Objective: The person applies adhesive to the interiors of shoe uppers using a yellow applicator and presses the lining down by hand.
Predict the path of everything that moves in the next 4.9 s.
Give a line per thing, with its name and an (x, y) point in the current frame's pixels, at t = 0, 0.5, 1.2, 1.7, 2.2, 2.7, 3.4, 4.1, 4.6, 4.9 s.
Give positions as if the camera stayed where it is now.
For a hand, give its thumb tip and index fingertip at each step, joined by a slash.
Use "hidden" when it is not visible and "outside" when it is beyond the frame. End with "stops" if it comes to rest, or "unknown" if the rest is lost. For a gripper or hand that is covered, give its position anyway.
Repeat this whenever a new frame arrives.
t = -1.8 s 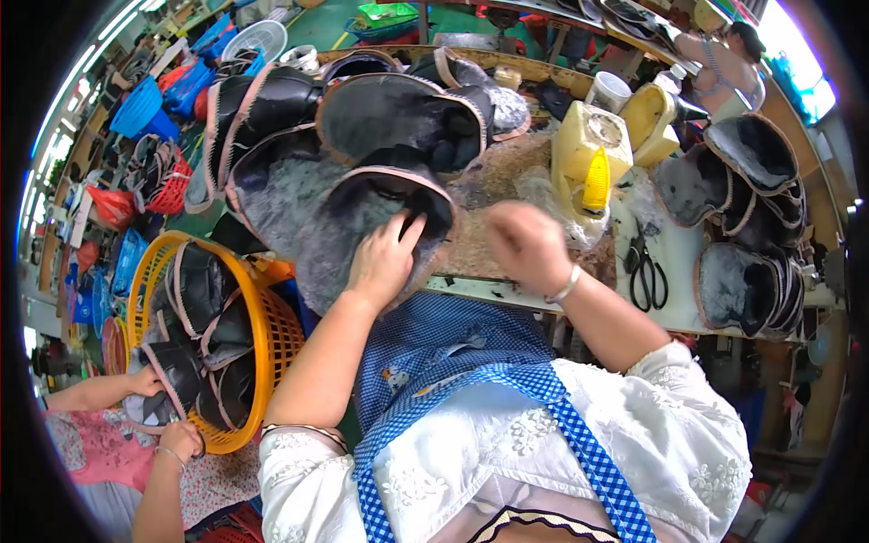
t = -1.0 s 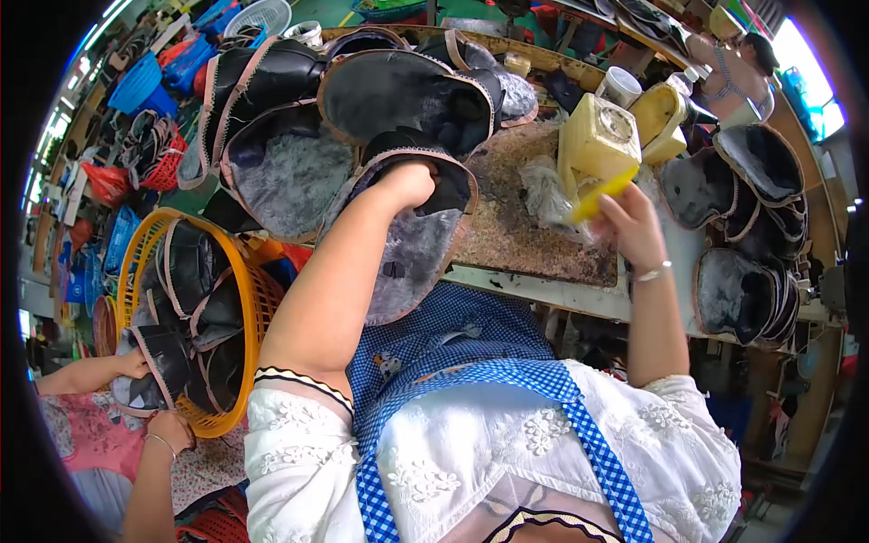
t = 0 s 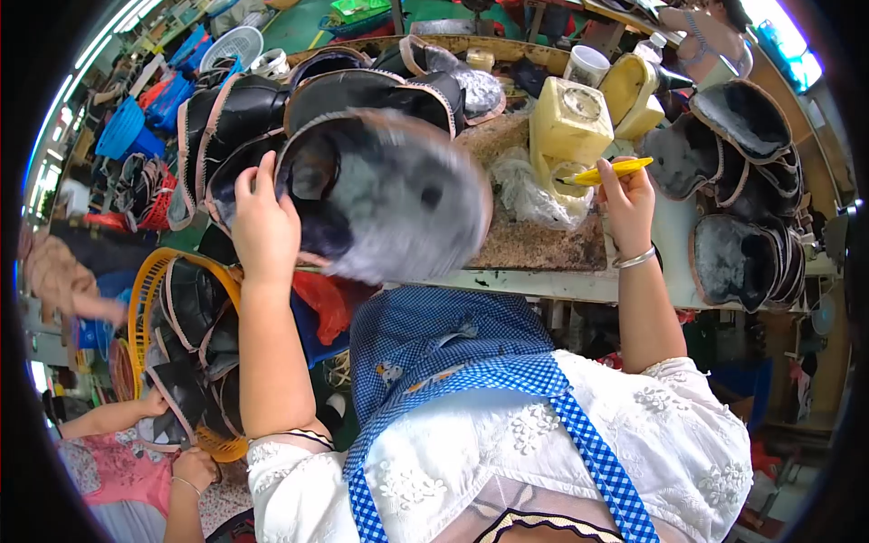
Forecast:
yellow glue applicator brush: (607, 171) (606, 194) (510, 227) (504, 222) (571, 151) stops
black fur-lined shoe upper: (380, 194) (386, 196) (388, 198) (389, 198) (391, 236) (720, 236) (714, 253) stops
black fur-lined shoe upper: (373, 95) (373, 95) (373, 95) (373, 95) (373, 95) (373, 95) (388, 124) (401, 222) (392, 232) (395, 218)
left hand: (286, 193)/(275, 156) (375, 247)/(372, 234) (348, 207)/(342, 205) (381, 269)/(373, 253) (307, 252)/(293, 234) (424, 247)/(423, 212) (338, 100)/(336, 90) (367, 262)/(369, 246) (409, 252)/(411, 233) (431, 237)/(435, 225)
right hand: (599, 164)/(605, 168) (599, 182)/(599, 186) (500, 239)/(496, 223) (483, 227)/(489, 212) (525, 225)/(570, 146) (722, 268)/(717, 273) (719, 279)/(723, 296) (445, 234)/(431, 212) (445, 258)/(441, 244) (571, 154)/(593, 132)

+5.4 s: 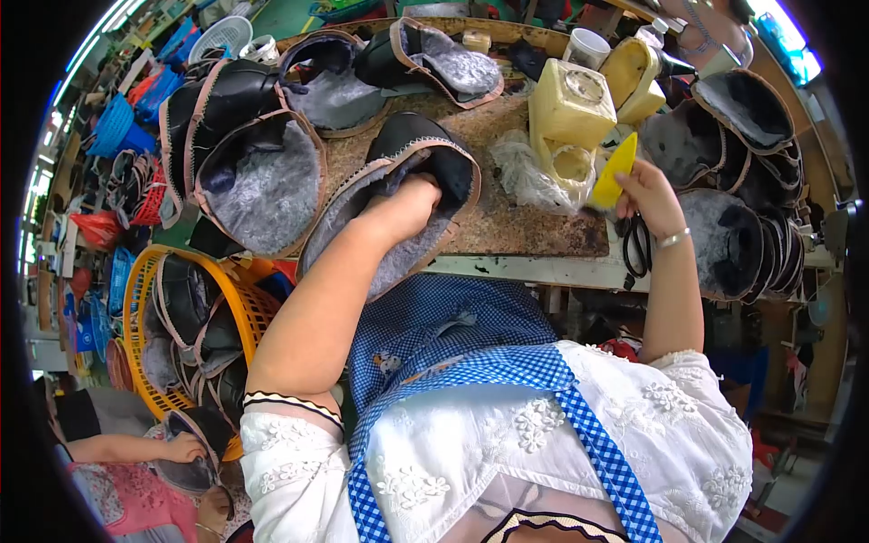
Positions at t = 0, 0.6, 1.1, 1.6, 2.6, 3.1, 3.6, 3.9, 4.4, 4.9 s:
yellow glue applicator brush: (614, 174) (509, 208) (616, 207) (659, 170) (557, 182) (604, 132) stops
black fur-lined shoe upper: (391, 210) (392, 207) (378, 225) (415, 150) (414, 169) (432, 180) (685, 203) (699, 249) (686, 249) (695, 247)
black fur-lined shoe upper: hidden hidden hidden hidden (377, 143) (377, 143) (377, 143) (377, 143) (357, 145) (368, 197)
left hand: (429, 213)/(432, 205) (417, 211)/(434, 200) (360, 146)/(376, 122) (377, 208)/(375, 169) (395, 208)/(386, 213) (438, 275)/(413, 228) (407, 289)/(395, 271) (382, 233)/(369, 218) (320, 178)/(285, 161) (310, 199)/(297, 188)
right hand: (617, 167)/(615, 168) (499, 218)/(509, 209) (611, 210)/(623, 196) (659, 158)/(654, 163) (538, 185)/(542, 174) (491, 178)/(513, 119) (702, 254)/(713, 247) (686, 276)/(688, 278) (691, 279)/(696, 289) (667, 249)/(685, 243)

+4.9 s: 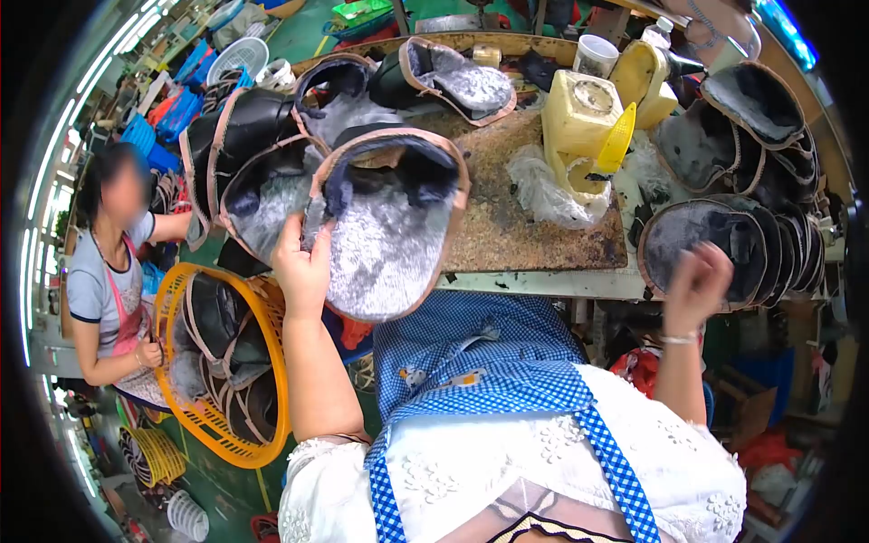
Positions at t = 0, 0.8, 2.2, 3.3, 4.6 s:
yellow glue applicator brush: (614, 143) (614, 143) (628, 175) (652, 177) (515, 220)
black fur-lined shoe upper: (386, 221) (400, 241) (403, 247) (444, 222) (366, 188)
left hand: (330, 225)/(318, 214) (444, 232)/(444, 223) (443, 236)/(455, 217) (335, 227)/(312, 182) (362, 212)/(351, 213)
right hand: (682, 258)/(700, 251) (574, 159)/(600, 148) (615, 184)/(618, 175) (652, 179)/(649, 177) (506, 235)/(504, 224)

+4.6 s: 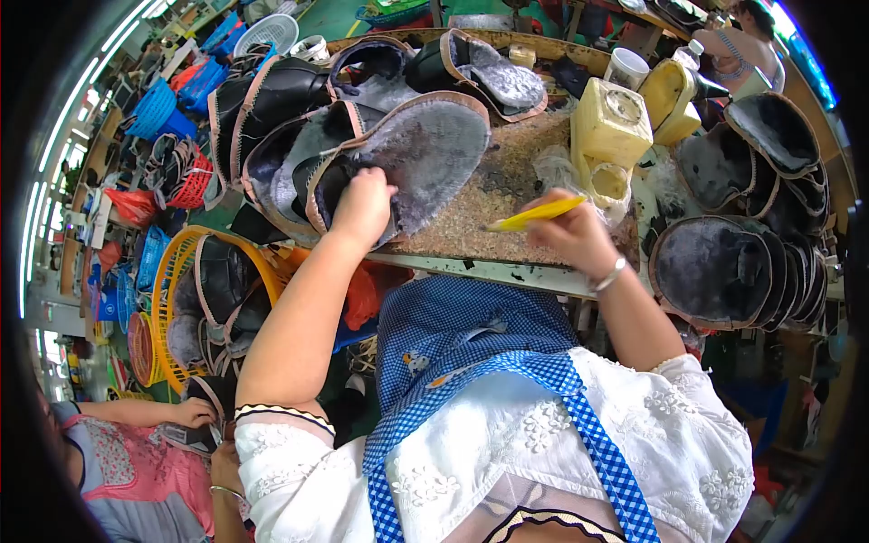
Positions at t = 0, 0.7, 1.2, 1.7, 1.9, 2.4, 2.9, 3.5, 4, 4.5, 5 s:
yellow glue applicator brush: (540, 212) (622, 150) stops
black fur-lined shoe upper: (398, 166) (415, 182) (412, 198) (398, 201) (400, 198) (377, 184) (763, 112) (747, 113) stops
black fur-lined shoe upper: (315, 149) (315, 149) (315, 149) (315, 149) (315, 149) (315, 149) (315, 149) (352, 160) (414, 214) stops
left hand: (390, 188)/(378, 188) (400, 195)/(389, 197) (390, 232)/(381, 212) (411, 260)/(404, 235) (416, 264)/(408, 235) (433, 264)/(432, 250) (427, 303)/(434, 288) (383, 221)/(362, 193) (478, 249)/(463, 221) (454, 267)/(457, 240) (455, 208)/(460, 193)
right hand: (532, 225)/(531, 214) (604, 168)/(618, 151) (451, 227)/(462, 223) (405, 234)/(406, 224) (416, 220)/(418, 206) (415, 200)/(408, 187) (789, 152)/(790, 156) (756, 136)/(777, 160) (496, 246)/(478, 227) (480, 180)/(474, 168) (593, 164)/(608, 145)

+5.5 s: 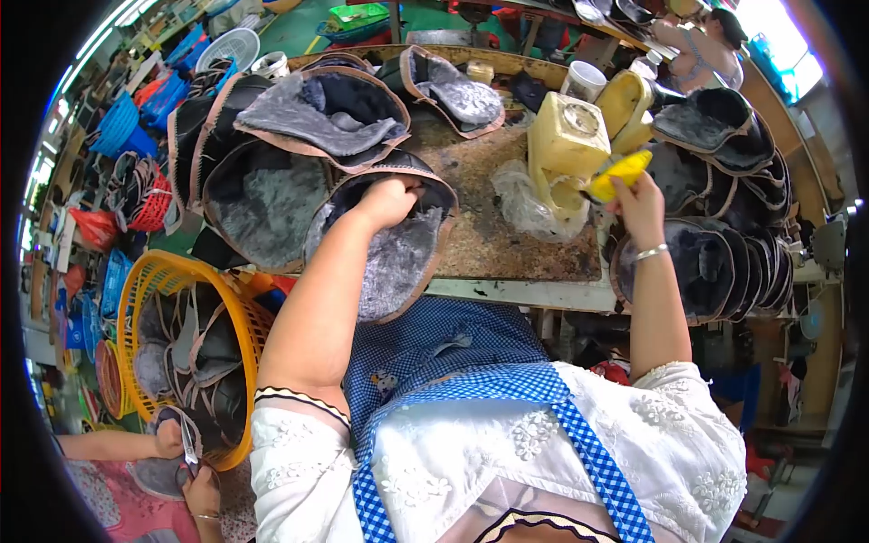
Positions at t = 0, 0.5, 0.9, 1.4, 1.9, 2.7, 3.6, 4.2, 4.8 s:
yellow glue applicator brush: (618, 176) (437, 219) (605, 183) (603, 174) (600, 177) (636, 173) (441, 275) (581, 149) (585, 160)
black fur-lined shoe upper: (383, 238) (385, 236) (372, 246) (405, 233) (427, 161) (417, 209) (419, 209) (419, 213) (679, 86)
left hand: (422, 194)/(420, 189) (417, 199)/(420, 195) (415, 215)/(427, 191) (323, 192)/(320, 156) (308, 220)/(289, 177) (408, 257)/(397, 236) (385, 220)/(380, 218) (407, 297)/(405, 260) (367, 333)/(362, 311)
right hand: (603, 184)/(607, 181) (442, 226)/(441, 216) (601, 185)/(603, 183) (603, 180)/(607, 169) (603, 176)/(602, 173) (625, 178)/(624, 177) (434, 289)/(435, 266) (541, 165)/(587, 123) (721, 135)/(720, 141)

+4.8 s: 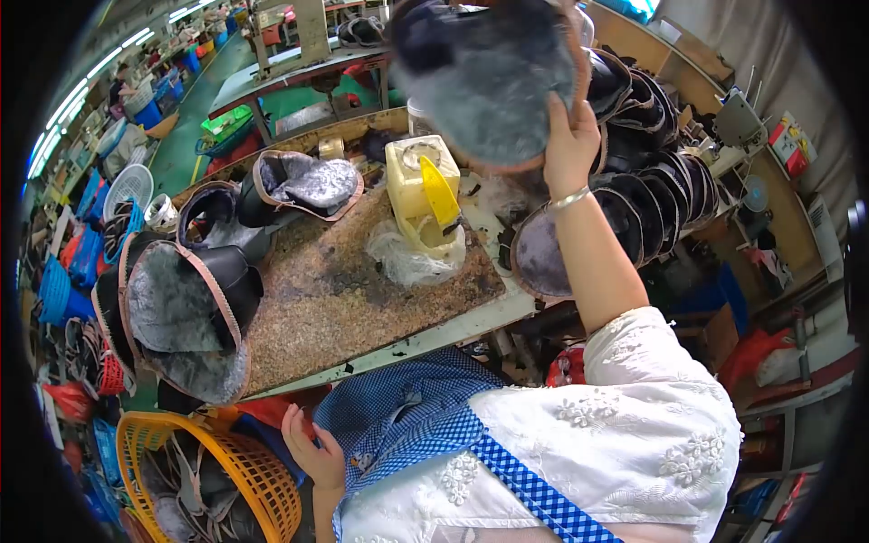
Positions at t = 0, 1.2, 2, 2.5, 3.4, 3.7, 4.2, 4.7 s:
yellow glue applicator brush: (439, 194) (439, 194) (431, 175) (443, 204) (370, 301) (334, 289) (341, 304) (308, 275)
black fur-lined shoe upper: (489, 79) (498, 157) (475, 171) stops
black fur-lined shoe upper: (187, 299) (264, 313) (290, 333) (291, 333) (292, 334) (286, 338) (280, 341) (281, 345)
left hand: (315, 427)/(301, 411) (334, 321)/(320, 316) (299, 340)/(294, 348) (292, 341)/(291, 351) (295, 346)/(298, 347) (342, 370)/(325, 342) (337, 376)/(329, 350) (322, 329)/(299, 314)
right hand: (545, 101)/(549, 107) (506, 149)/(554, 129) (385, 232)/(382, 215) (433, 213)/(436, 200) (332, 327)/(337, 318) (333, 289)/(325, 282) (331, 299)/(329, 293) (308, 295)/(307, 288)

